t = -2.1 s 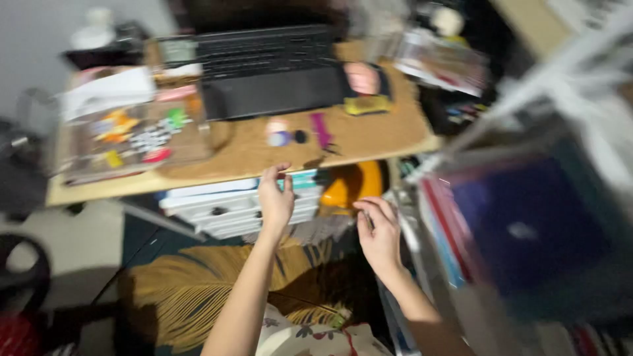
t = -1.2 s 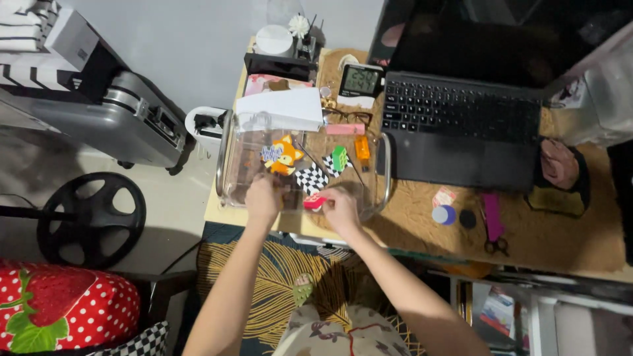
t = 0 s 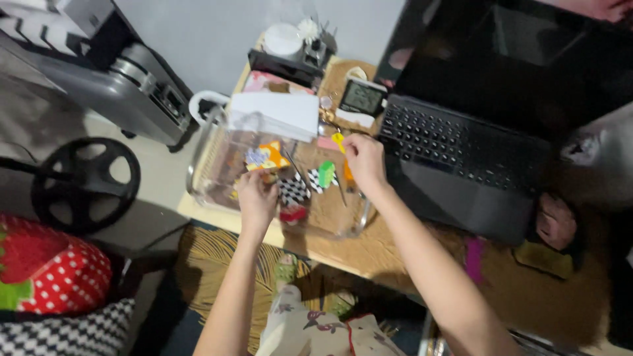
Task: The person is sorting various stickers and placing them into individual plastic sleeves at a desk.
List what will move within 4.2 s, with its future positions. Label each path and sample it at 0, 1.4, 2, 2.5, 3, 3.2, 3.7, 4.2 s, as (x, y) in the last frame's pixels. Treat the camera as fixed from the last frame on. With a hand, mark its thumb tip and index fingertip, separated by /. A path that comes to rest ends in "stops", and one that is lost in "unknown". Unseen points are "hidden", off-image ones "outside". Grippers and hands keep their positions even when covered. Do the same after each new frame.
white and purple lettering sticker: (257, 156) (438, 249) (454, 277) (414, 251) (373, 246) stops
magenta banner cutout: (474, 258) (477, 268) (457, 270) (434, 256) (398, 237) (397, 229) stops
black circle cutout: (440, 266) (440, 266) (437, 271) (435, 274) (419, 271) (413, 270) (397, 266) (398, 257)
silver circle cutout: (412, 258) (412, 258) (412, 258) (424, 267) (436, 275) (433, 272) (384, 261) (383, 250)
purple scalloped circle cutout: (421, 260) (421, 260) (421, 260) (423, 262) (424, 264) (424, 264) (391, 244) (391, 244)
left hand: (275, 186)/(265, 173) (450, 255)/(449, 249) (466, 284)/(462, 278) (434, 264)/(428, 252) (429, 273)/(432, 251) (429, 276)/(430, 256) (390, 259)/(395, 250) (291, 220)/(281, 205)
right hand: (348, 145)/(346, 141) (475, 284)/(487, 280) (463, 290)/(467, 282) (445, 278)/(443, 272) (450, 278)/(453, 269) (455, 273)/(454, 266) (417, 257)/(417, 251) (318, 223)/(315, 214)

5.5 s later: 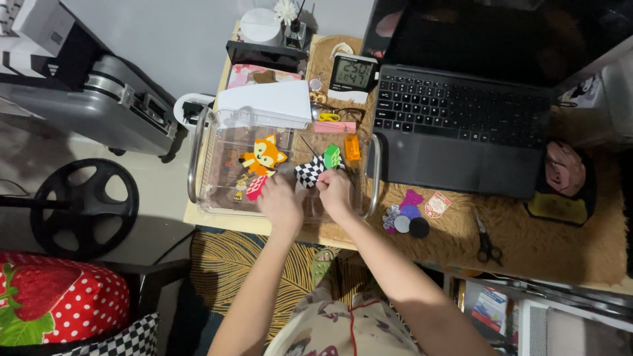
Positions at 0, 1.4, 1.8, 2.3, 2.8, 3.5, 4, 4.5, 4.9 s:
orange fox cutout: (264, 155) (264, 155) (273, 148) (267, 159) (295, 177) (325, 170) (365, 146) outside outside
red brick cutout: (257, 187) (273, 183) (273, 183) (266, 185) hidden hidden hidden hidden hidden
green brick cutout: (332, 156) (332, 156) (332, 156) (332, 156) (332, 156) (334, 156) (382, 129) outside outside
left hand: (303, 193)/(279, 182) (336, 183)/(335, 177) (259, 164)/(239, 150) (257, 169)/(248, 161) (276, 184)/(274, 174) (306, 167)/(318, 148) (359, 147)/(353, 86) (599, 174)/(592, 137) outside
right hand: (321, 182)/(321, 178) (428, 201)/(432, 195) (368, 176)/(363, 168) (296, 188)/(293, 180) (334, 183)/(335, 166) (326, 176)/(335, 169) (363, 158)/(362, 158) outside outside

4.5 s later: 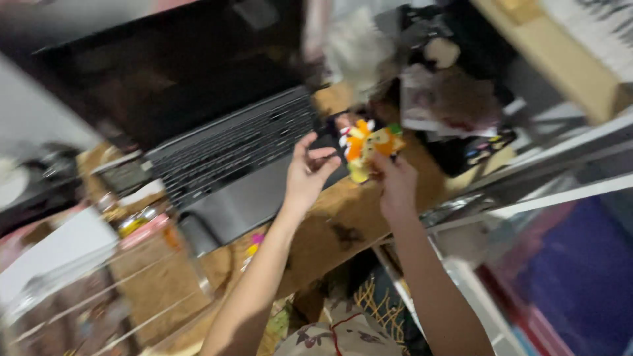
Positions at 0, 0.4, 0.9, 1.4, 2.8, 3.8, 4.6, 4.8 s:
orange fox cutout: (368, 145) (486, 131) (477, 130) (487, 129) (476, 125) stops
green brick cutout: (394, 132) (509, 142) (507, 139) (505, 136) hidden hidden hidden hidden
clear sleeve of lettering stickers: (460, 99) (460, 99) (460, 93) (459, 96) (255, 184) (265, 218) (274, 219) (270, 222)
left hand: (335, 160)/(315, 136) (416, 127)/(413, 122) (426, 112)/(420, 111) (410, 107)/(407, 104) (220, 204)/(221, 199) (232, 211)/(233, 207) (245, 226)/(243, 222) (250, 227)/(222, 217)
right hand: (376, 156)/(378, 153) (485, 140)/(483, 143) (476, 136)/(471, 139) (483, 136)/(486, 144) (284, 186)/(282, 175) (295, 180)/(290, 175) (294, 200)/(290, 192) (295, 202)/(291, 196)

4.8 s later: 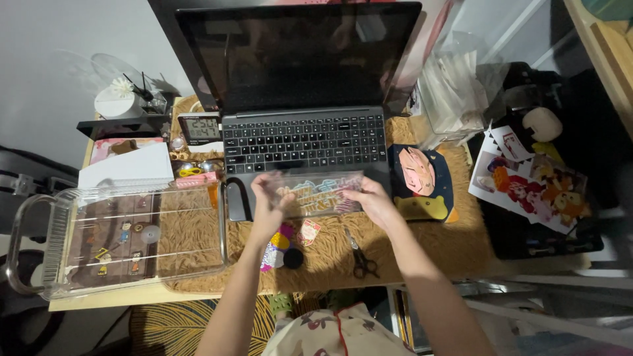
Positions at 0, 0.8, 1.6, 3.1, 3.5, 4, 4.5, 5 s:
clear plastic sleeve: hidden hidden hidden (488, 115) (370, 127) (285, 165) (315, 218) (330, 209)
left hand: (293, 194)/(273, 174) (289, 188)/(281, 177) (339, 166)/(340, 157) (483, 136)/(483, 88) (352, 133)/(350, 121) (249, 193)/(244, 180) (280, 219)/(277, 206) (297, 198)/(296, 188)
right hand: (343, 192)/(342, 185) (345, 201)/(351, 190) (413, 148)/(414, 141) (481, 120)/(483, 115) (411, 138)/(422, 111) (322, 168)/(320, 160) (349, 229)/(354, 225) (365, 218)/(366, 214)

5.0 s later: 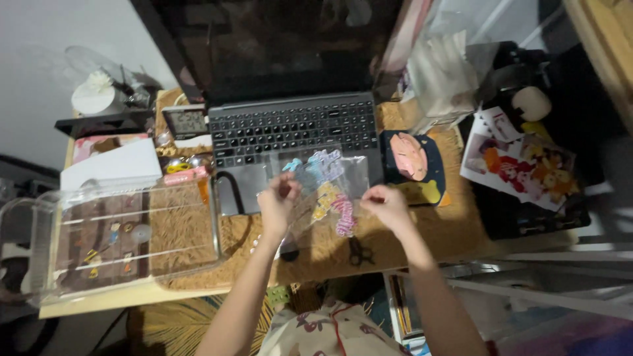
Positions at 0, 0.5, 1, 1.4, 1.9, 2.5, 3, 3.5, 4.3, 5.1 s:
clear plastic sleeve: (326, 196) (441, 105) (468, 69) hidden hidden hidden hidden hidden hidden hidden
clear plastic sleeve: hidden hidden hidden (455, 78) (378, 116) (346, 147) (329, 131) (274, 180) (282, 210) (302, 207)
left hand: (293, 186)/(291, 176) (416, 123)/(428, 107) (460, 77)/(448, 65) (452, 74)/(449, 74) (353, 100)/(350, 85) (308, 122)/(310, 108) (335, 154)/(314, 136) (264, 201)/(267, 187) (262, 212)/(272, 211) (270, 186)/(272, 192)
right hand: (362, 204)/(363, 199) (459, 105)/(461, 102) (475, 90)/(489, 82) (453, 108)/(457, 103) (419, 119)/(422, 98) (400, 126)/(384, 134) (358, 159)/(355, 152) (278, 210)/(282, 188) (280, 211)/(281, 210) (314, 213)/(319, 215)

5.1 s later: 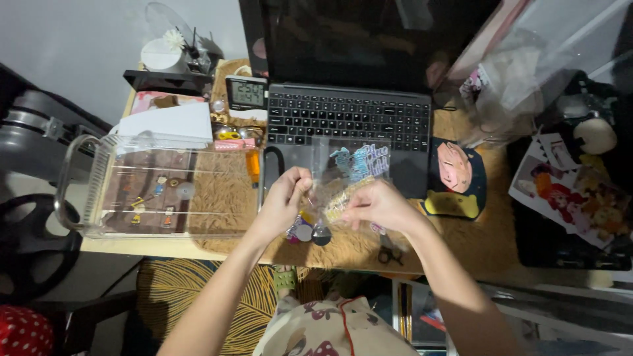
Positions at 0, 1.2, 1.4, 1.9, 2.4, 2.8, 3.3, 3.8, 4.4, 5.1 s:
white and purple lettering sticker: (296, 228) (295, 226) (291, 227) hidden hidden hidden (342, 204) hidden hidden hidden
magenta banner cutout: hidden (305, 205) (305, 205) hidden hidden hidden hidden (306, 205) (277, 181) (326, 175)
purple scalloped circle cutout: hidden hidden (300, 227) hidden hidden hidden hidden (303, 224) (315, 207) (331, 186)
yellow oval cutout: (308, 217) (308, 217) (308, 217) hidden hidden hidden hidden (303, 218) (287, 190) (332, 191)
left hand: (310, 179)/(310, 184) (304, 232)/(285, 215) (300, 235)/(286, 218) (332, 208)/(332, 198) (334, 206)/(334, 197) (326, 209)/(329, 207) (330, 203)/(331, 200) (307, 234)/(289, 210) (289, 199)/(288, 196) (331, 205)/(330, 199)
right hand: (346, 214)/(350, 216) (357, 203)/(359, 199) (356, 198)/(355, 195) (350, 198)/(351, 197) (353, 201)/(354, 198) (346, 200)/(347, 198) (351, 207)/(350, 199) (355, 203)/(352, 204) (353, 206)/(349, 210) (347, 202)/(343, 203)

